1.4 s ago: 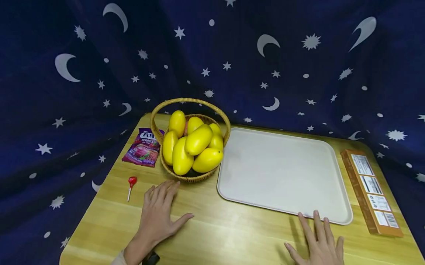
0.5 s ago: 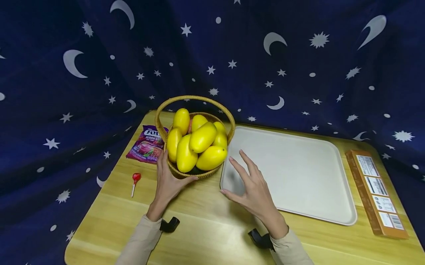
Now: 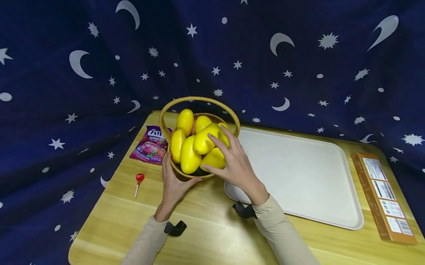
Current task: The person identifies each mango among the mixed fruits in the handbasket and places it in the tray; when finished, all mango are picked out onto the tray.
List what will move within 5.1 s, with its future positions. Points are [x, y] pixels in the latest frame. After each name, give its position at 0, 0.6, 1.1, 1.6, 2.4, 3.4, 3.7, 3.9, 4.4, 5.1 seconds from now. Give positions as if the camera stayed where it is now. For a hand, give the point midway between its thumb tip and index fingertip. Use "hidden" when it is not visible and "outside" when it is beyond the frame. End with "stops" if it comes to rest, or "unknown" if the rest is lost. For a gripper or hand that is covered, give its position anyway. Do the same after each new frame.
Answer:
yellow mango: [207, 138] [206, 138] [208, 137] [221, 148] [259, 148] [250, 145] [249, 144] stops
right hand: [209, 152] [203, 143] [205, 142] [220, 156] [261, 155] [253, 148] [253, 147] [254, 146] [254, 147] [230, 163]

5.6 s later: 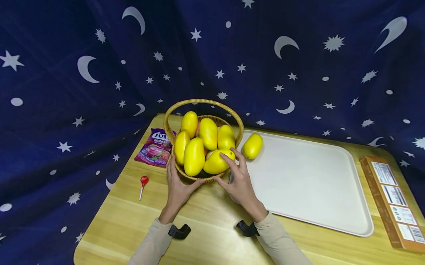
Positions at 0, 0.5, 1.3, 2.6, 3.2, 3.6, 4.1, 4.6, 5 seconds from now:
yellow mango: [218, 162] [220, 161] [233, 159] [251, 181] stops
right hand: [221, 168] [223, 165] [237, 159] [254, 180] [256, 178] [256, 178] [254, 177] [219, 173] [201, 168]

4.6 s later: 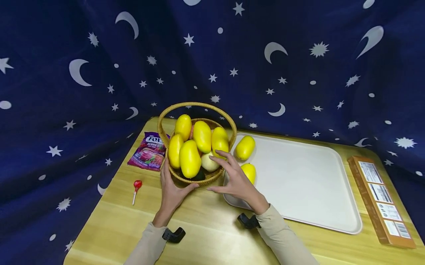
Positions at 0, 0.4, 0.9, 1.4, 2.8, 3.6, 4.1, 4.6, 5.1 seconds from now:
yellow mango: [190, 159] [190, 159] [190, 157] [192, 157] [245, 159] [266, 150] [265, 151] stops
right hand: [212, 174] [195, 170] [187, 165] [188, 163] [246, 165] [267, 152] [265, 151] [265, 151] [252, 154]

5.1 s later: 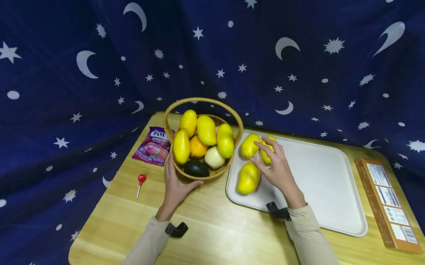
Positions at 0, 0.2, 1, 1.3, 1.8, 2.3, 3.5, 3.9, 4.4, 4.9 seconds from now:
yellow mango: [225, 143] [225, 143] [225, 143] [220, 143] [219, 143] [217, 147] [258, 169] [270, 182] [272, 184] [273, 185]
right hand: [259, 153] [240, 158] [218, 153] [218, 151] [216, 148] [215, 154] [258, 179] [271, 190] stops

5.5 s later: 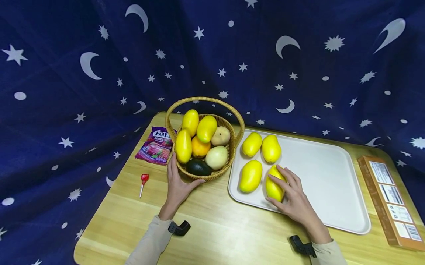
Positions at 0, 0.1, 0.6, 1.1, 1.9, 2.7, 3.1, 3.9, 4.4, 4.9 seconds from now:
yellow mango: [207, 129] [207, 129] [207, 129] [207, 129] [206, 129] [207, 135] [210, 142] [229, 152] [245, 155] [268, 150]
right hand: [275, 191] [274, 189] [253, 173] [225, 156] [205, 133] [206, 141] [211, 149] [231, 162] [249, 166] [274, 158]

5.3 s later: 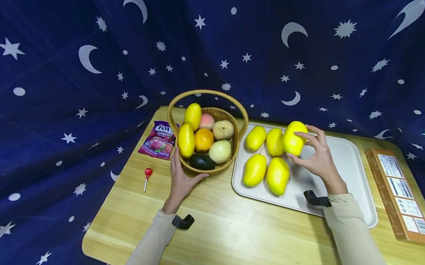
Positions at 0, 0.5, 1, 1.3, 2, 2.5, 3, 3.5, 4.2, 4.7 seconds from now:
yellow mango: [295, 139] [299, 143] [300, 147] stops
right hand: [300, 146] [304, 148] [304, 151] [305, 152] [306, 148] [272, 146] [219, 155] [196, 151] [185, 143] [188, 144]

